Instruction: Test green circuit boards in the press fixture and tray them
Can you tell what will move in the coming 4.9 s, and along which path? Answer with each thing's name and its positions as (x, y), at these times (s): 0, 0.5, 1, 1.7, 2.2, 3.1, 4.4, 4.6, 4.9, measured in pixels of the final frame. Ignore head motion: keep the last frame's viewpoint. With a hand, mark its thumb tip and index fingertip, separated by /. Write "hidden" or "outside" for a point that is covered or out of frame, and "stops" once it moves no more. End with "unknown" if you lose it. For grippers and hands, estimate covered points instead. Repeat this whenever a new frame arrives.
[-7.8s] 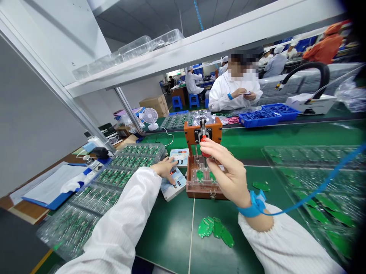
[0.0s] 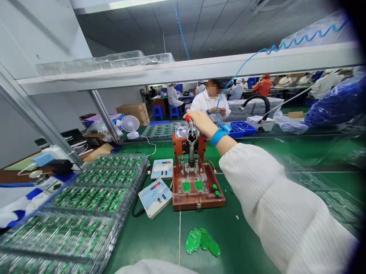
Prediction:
green oval circuit board: (186, 186) (187, 187) (191, 199) (273, 177) (266, 175) hidden hidden hidden hidden
green oval circuit board: (199, 186) (199, 186) (204, 199) (273, 177) hidden hidden hidden hidden hidden
green oval circuit board: (190, 243) (190, 243) (190, 243) hidden hidden (192, 241) (187, 186) stops
green oval circuit board: (196, 239) (196, 239) (196, 239) hidden hidden (202, 241) (198, 185) stops
right hand: (188, 110)/(184, 119) (201, 182)/(198, 180) (202, 195)/(201, 193) (266, 167)/(269, 169) (261, 164)/(266, 167) (197, 254)/(197, 235) (200, 190)/(198, 185) (214, 161)/(211, 158) (196, 107)/(193, 113)

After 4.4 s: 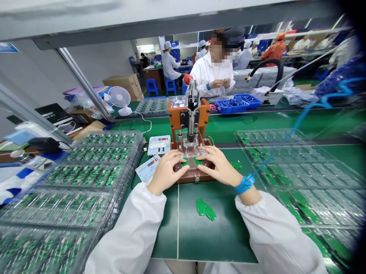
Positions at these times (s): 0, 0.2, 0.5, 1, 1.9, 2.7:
red-handled press lever: (188, 79) (188, 79) (188, 79) (196, 102) (194, 126) (196, 126)
left hand: (187, 165)/(186, 163) (194, 173)/(194, 173) (217, 201)/(220, 185) (214, 196)/(216, 189) (212, 201)/(210, 199) (163, 175)/(164, 151)
right hand: (199, 165)/(197, 160) (217, 134)/(213, 131) (198, 64)/(193, 74) (203, 99)/(183, 83) (196, 147)/(192, 130) (198, 146)/(195, 127)

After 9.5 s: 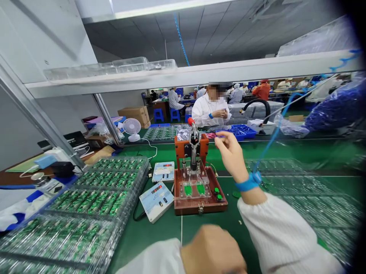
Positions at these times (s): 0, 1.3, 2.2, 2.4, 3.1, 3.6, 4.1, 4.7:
green oval circuit board: (188, 190) (250, 160) hidden hidden hidden hidden hidden hidden
green oval circuit board: (201, 189) (251, 160) hidden hidden hidden hidden hidden hidden
green oval circuit board: (207, 246) (207, 246) (207, 246) (207, 246) (207, 246) (207, 246) (207, 246) (187, 192)
left hand: outside (195, 202)/(197, 198) (202, 210)/(209, 207) (202, 211)/(209, 209) (206, 213)/(212, 215) (204, 219)/(209, 219) (209, 256)/(209, 243) (187, 198)/(187, 194)
right hand: (215, 139)/(215, 136) (246, 155)/(249, 156) (252, 159)/(255, 159) (256, 162)/(259, 161) (254, 165)/(257, 165) (253, 165)/(252, 167) (223, 270)/(213, 256) (219, 269)/(211, 258)

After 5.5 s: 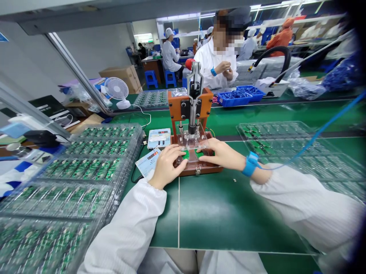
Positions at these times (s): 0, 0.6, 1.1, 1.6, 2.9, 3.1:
red-handled press lever: (189, 65) (189, 65) (189, 54) (201, 96) (201, 113) (200, 113)
left hand: (186, 159)/(186, 156) (189, 163)/(188, 156) (213, 194)/(216, 178) (214, 193)/(215, 180) (161, 167)/(163, 142) (161, 167)/(165, 144)
right hand: (199, 159)/(197, 153) (212, 132)/(208, 132) (188, 34)/(179, 52) (208, 107)/(192, 82) (204, 133)/(196, 114) (202, 134)/(195, 114)

